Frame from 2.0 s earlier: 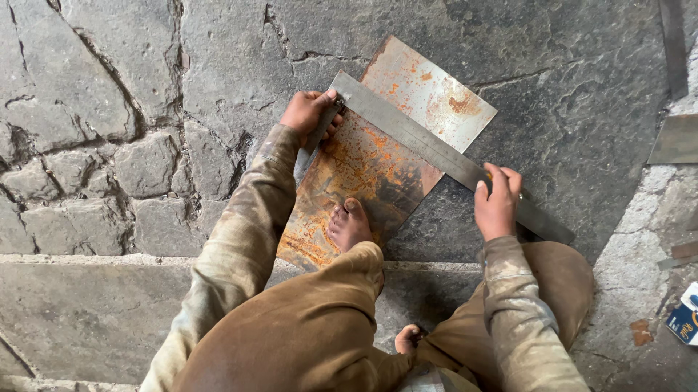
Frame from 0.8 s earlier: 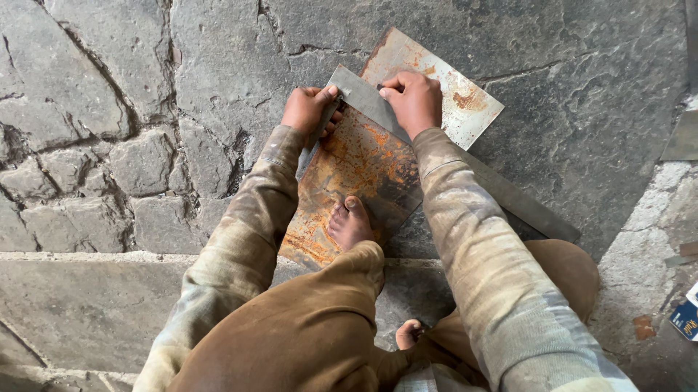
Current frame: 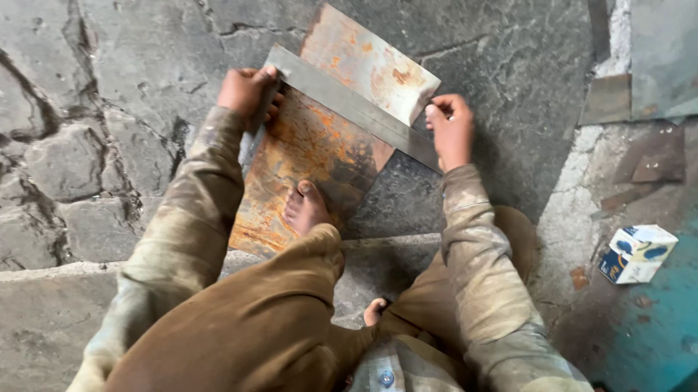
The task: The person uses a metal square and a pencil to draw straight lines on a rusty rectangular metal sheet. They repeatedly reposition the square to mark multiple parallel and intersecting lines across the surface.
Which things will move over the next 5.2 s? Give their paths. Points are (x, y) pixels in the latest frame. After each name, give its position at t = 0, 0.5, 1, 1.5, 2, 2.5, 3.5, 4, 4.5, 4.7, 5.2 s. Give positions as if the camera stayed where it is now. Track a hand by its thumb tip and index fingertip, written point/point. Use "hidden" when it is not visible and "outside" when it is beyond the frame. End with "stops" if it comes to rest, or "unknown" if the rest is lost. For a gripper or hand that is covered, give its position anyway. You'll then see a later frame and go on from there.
steel L-shaped square: (365, 115) (371, 121) (395, 132) (393, 132) (388, 127) (385, 125) (389, 131) (336, 99) (354, 107) stops
small pencil: (432, 103) (421, 121) (461, 160) (462, 162) (394, 109) (389, 106) (437, 93) (477, 169) (454, 159) stops
left hand: (271, 69)/(274, 81) (279, 77)/(283, 84) (302, 92)/(308, 96) (303, 91)/(310, 98) (302, 90)/(308, 95) (301, 89)/(307, 95) (303, 91)/(308, 97) (227, 53)/(217, 48) (281, 80)/(279, 37) (278, 83)/(278, 45) (277, 76)/(284, 46)
right hand: (426, 106)/(429, 101) (411, 130)/(421, 115) (433, 170)/(429, 137) (431, 173)/(430, 139) (399, 116)/(402, 109) (391, 109)/(394, 105) (427, 97)/(429, 100) (434, 173)/(448, 147) (440, 170)/(452, 145) stops

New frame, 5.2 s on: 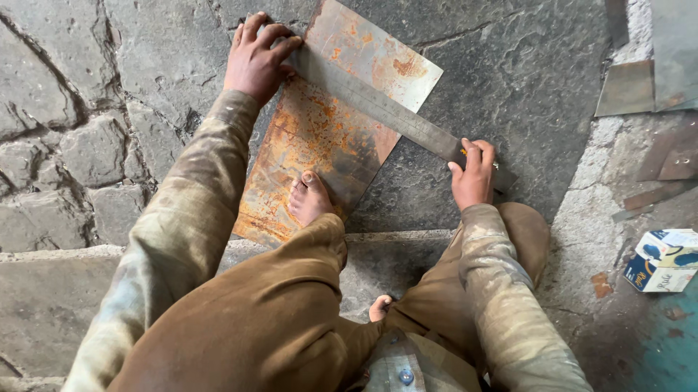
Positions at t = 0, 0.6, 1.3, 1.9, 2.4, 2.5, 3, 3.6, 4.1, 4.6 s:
steel L-shaped square: (366, 100) (367, 101) (365, 96) (363, 96) (293, 62) (289, 65) (315, 82) (347, 94) (347, 98) (357, 111)
small pencil: (465, 152) (492, 165) (462, 149) (463, 149) (306, 49) (283, 49) hidden hidden hidden hidden
left hand: (293, 71)/(300, 41) (292, 72)/(298, 44) (290, 69)/(297, 37) (293, 72)/(299, 41) (319, 110)/(315, 83) (319, 112)/(314, 84) (314, 103)/(307, 81) (289, 82)/(287, 40) (279, 92)/(284, 47) (283, 91)/(281, 58)
right hand: (452, 165)/(465, 141) (451, 165)/(464, 141) (450, 162)/(462, 136) (453, 163)/(465, 140) (321, 63)/(304, 46) (293, 51)/(276, 37) (360, 84)/(345, 80) (422, 149)/(441, 120) (420, 155)/(434, 127) (415, 161)/(434, 134)

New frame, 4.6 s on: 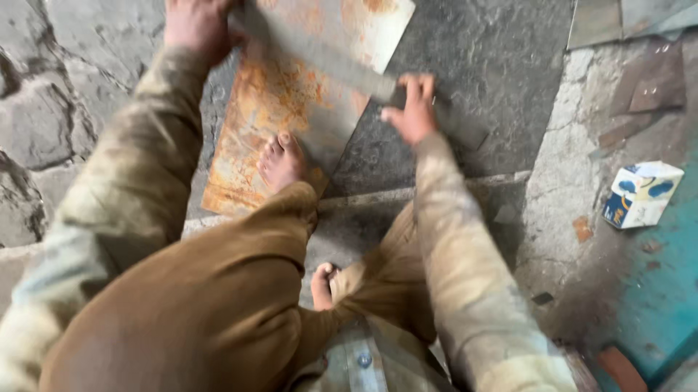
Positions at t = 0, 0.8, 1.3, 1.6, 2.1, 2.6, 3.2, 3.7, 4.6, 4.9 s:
steel L-shaped square: (322, 57) (311, 81) (316, 86) (323, 89) (318, 85) (322, 87) (323, 87) (317, 81) (269, 63) (257, 63)
small pencil: hidden (415, 131) (416, 128) (414, 129) (412, 124) (416, 122) (418, 123) (418, 121) (253, 35) (251, 39)
left hand: (244, 38)/(237, 2) (207, 64)/(191, 17) (224, 70)/(209, 23) (240, 69)/(248, 35) (242, 61)/(237, 36) (242, 62)/(247, 28) (248, 62)/(252, 30) (246, 62)/(249, 33) (297, 117)/(293, 116) (296, 110)/(297, 93)
right hand: (386, 107)/(402, 76) (382, 137)/(388, 110) (379, 132)/(388, 104) (378, 134)/(385, 106) (376, 131)/(383, 105) (377, 131)/(383, 105) (379, 131)/(386, 105) (382, 129)/(387, 103) (262, 39)/(252, 31) (255, 39)/(245, 36)

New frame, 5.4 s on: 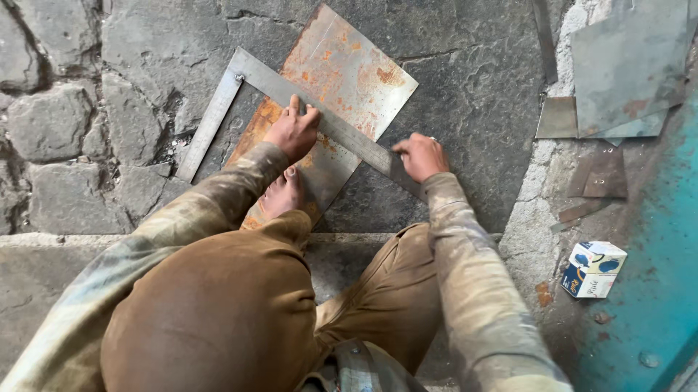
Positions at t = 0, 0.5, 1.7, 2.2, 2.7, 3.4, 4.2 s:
steel L-shaped square: (330, 125) (341, 116) (341, 113) (347, 118) (341, 115) (344, 113) (295, 89)
small pencil: (397, 150) hidden (423, 165) (426, 163) (427, 161) (428, 164) (303, 75)
left hand: (310, 127)/(312, 115) (278, 93)/(288, 57) (276, 83)/(287, 61) (279, 85)/(291, 60) (276, 87)/(289, 58) (282, 82)/(289, 61) (327, 120)/(302, 90)
right hand: (409, 151)/(400, 146) (389, 170)/(403, 149) (387, 166)/(400, 145) (387, 165)/(398, 143) (387, 166)/(398, 144) (389, 167)/(401, 144) (313, 80)/(304, 71)

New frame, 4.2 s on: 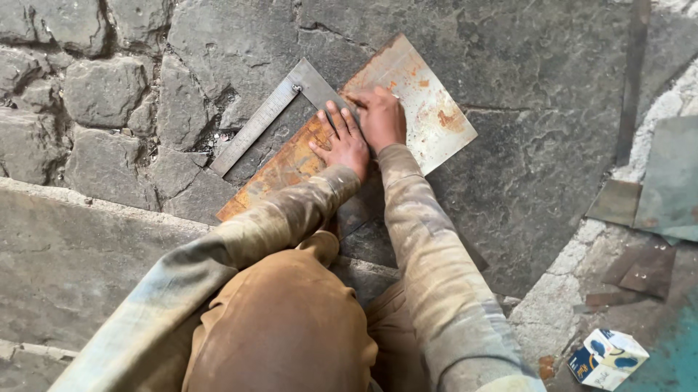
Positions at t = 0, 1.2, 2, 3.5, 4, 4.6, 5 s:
steel L-shaped square: (336, 106) (376, 129) (388, 140) (394, 210) (384, 202) (391, 194) (397, 197)
rusty rectangular metal sheet: (349, 150) (349, 150) (352, 147) (438, 140) stops
small pencil: (351, 97) (439, 177) hidden hidden (465, 246) (480, 255) (476, 251)
left hand: (361, 142)/(343, 108) (387, 153)/(345, 97) (245, 193)/(238, 191) (309, 147)/(336, 124) (313, 166)/(329, 144) (314, 156)/(302, 133) (318, 143)/(321, 145)
right hand: (360, 104)/(353, 94) (443, 185)/(438, 180) (439, 219)/(458, 201) (440, 263)/(452, 240) (432, 254)/(441, 235) (451, 257)/(453, 233) (447, 255)/(454, 231)

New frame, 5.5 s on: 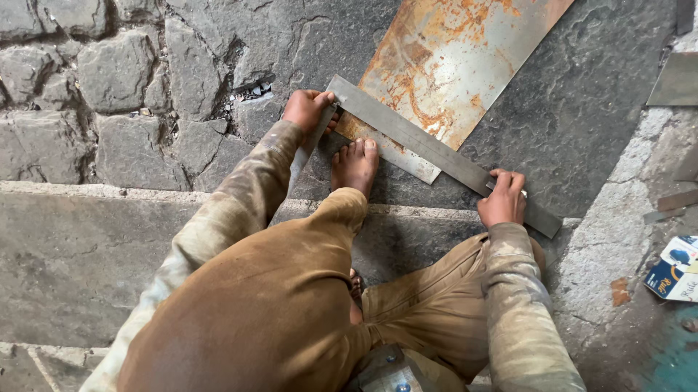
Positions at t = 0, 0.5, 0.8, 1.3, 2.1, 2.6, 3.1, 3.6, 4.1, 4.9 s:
steel L-shaped square: (420, 143) (420, 140) (412, 135) (401, 130) (390, 129) (405, 141) (411, 144) (441, 160) (438, 158) (429, 149)
small pencil: (522, 193) (476, 165) (416, 124) (384, 95) (373, 96) (433, 136) (455, 148) (493, 177) (493, 178) (433, 124)
left hand: (332, 93)/(335, 102) (336, 94)/(330, 99) (334, 96)/(328, 101) (333, 95)/(329, 101) (330, 98)/(325, 104) (327, 96)/(324, 106) (325, 100)/(322, 101) (350, 116)/(352, 118) (352, 113)/(354, 119) (350, 107)/(353, 115)
right hand: (487, 200)/(495, 174) (473, 171)/(474, 155) (416, 130)/(416, 120) (386, 103)/(388, 97) (376, 94)/(375, 96) (439, 137)/(442, 133) (436, 167)/(454, 139) (464, 187)/(461, 156) (463, 188)/(461, 157) (434, 131)/(436, 126)

